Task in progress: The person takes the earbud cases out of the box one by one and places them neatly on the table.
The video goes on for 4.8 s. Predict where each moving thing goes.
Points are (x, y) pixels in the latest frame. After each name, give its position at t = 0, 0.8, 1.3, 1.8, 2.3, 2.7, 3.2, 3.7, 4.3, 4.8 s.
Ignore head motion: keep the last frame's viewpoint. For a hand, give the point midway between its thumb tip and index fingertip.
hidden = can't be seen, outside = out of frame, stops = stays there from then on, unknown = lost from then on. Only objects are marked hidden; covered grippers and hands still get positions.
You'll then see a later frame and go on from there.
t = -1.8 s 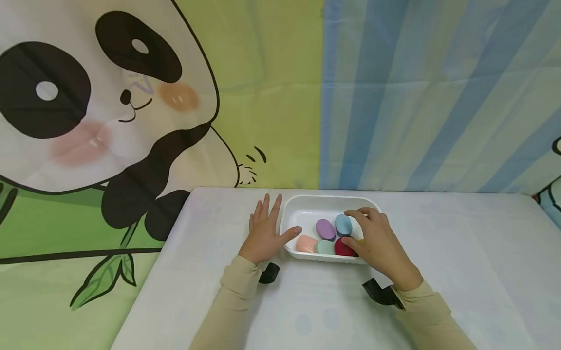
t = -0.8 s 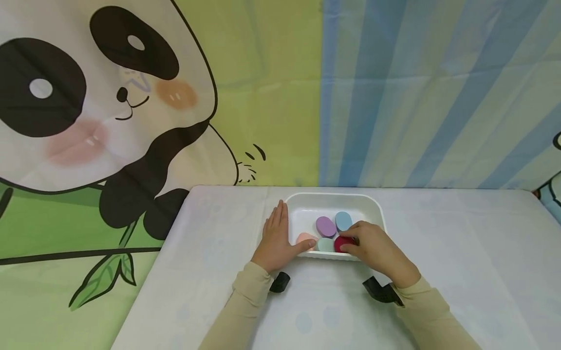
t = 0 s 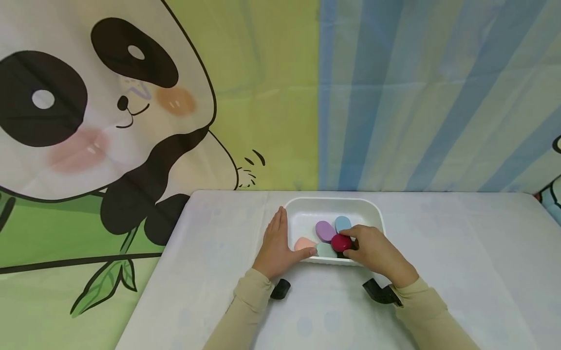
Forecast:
crimson round earbud case: (341, 242) (344, 238) (351, 224) (370, 210) (385, 205) (393, 205) (394, 211) (393, 218) stops
right hand: (340, 245) (340, 240) (349, 227) (368, 214) (384, 208) (392, 208) (393, 213) (391, 219) (391, 221) (388, 213)

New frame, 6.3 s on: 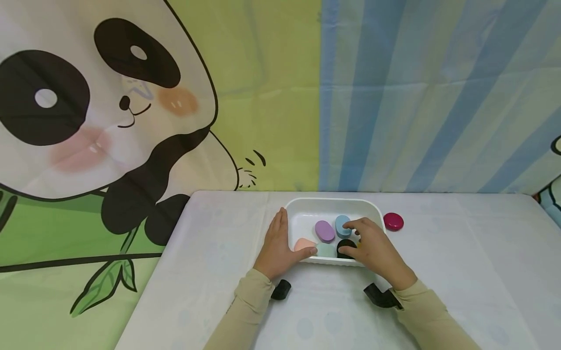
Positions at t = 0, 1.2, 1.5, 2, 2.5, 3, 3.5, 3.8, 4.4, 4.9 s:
black round earbud case: (346, 248) (346, 247) (345, 245) (345, 240) (347, 236) (351, 229) (362, 220) (369, 216) (390, 212) (405, 212)
right hand: (341, 241) (340, 250) (339, 246) (340, 241) (342, 238) (346, 230) (357, 222) (365, 217) (386, 212) (400, 211)

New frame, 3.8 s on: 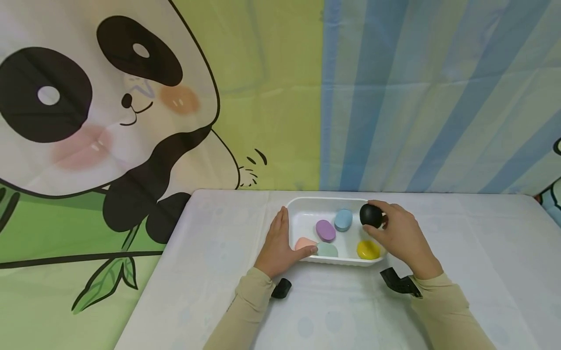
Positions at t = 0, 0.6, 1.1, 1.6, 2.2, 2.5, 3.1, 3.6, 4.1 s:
black round earbud case: (371, 216) (391, 212) (407, 212) (417, 215) (417, 221) stops
right hand: (367, 217) (387, 211) (401, 211) (413, 215) (414, 221) (415, 222) (413, 212) (392, 207) (362, 210)

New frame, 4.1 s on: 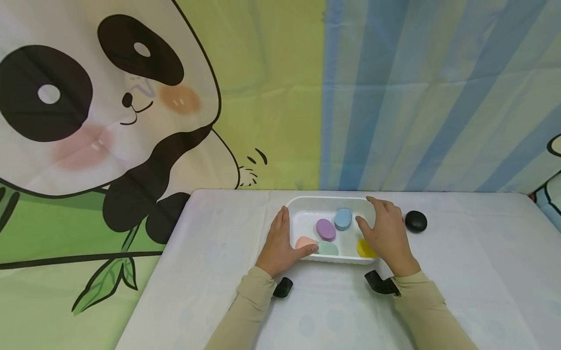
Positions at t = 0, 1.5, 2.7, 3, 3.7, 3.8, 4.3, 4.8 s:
light blue oval earbud case: (343, 219) (341, 219) (355, 212) (365, 211) (392, 210) (396, 210) (415, 208) (430, 209)
right hand: (363, 209) (339, 219) (352, 212) (363, 212) (390, 211) (394, 210) (415, 208) (433, 209)

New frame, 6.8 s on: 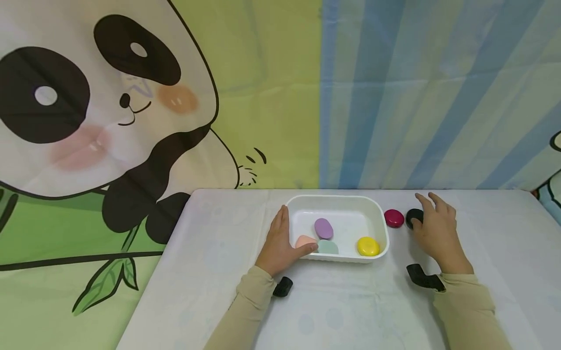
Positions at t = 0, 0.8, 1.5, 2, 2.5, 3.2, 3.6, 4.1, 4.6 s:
purple oval earbud case: (323, 228) (323, 228) (323, 228) (323, 228) (323, 228) (328, 225) (333, 222) (344, 219) (357, 218)
right hand: (417, 207) (366, 209) (333, 220) (321, 224) (318, 227) (322, 226) (328, 222) (340, 220) (352, 220)

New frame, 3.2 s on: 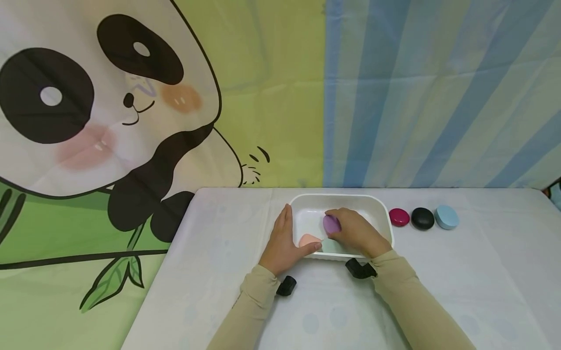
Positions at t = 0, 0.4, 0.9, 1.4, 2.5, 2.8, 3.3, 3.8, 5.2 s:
purple oval earbud case: (331, 225) (336, 221) (348, 218) (361, 218) (393, 221) (401, 224) (405, 231) (402, 235) (400, 233)
right hand: (326, 225) (331, 221) (344, 220) (356, 219) (389, 223) (397, 226) (401, 232) (399, 236) (386, 225)

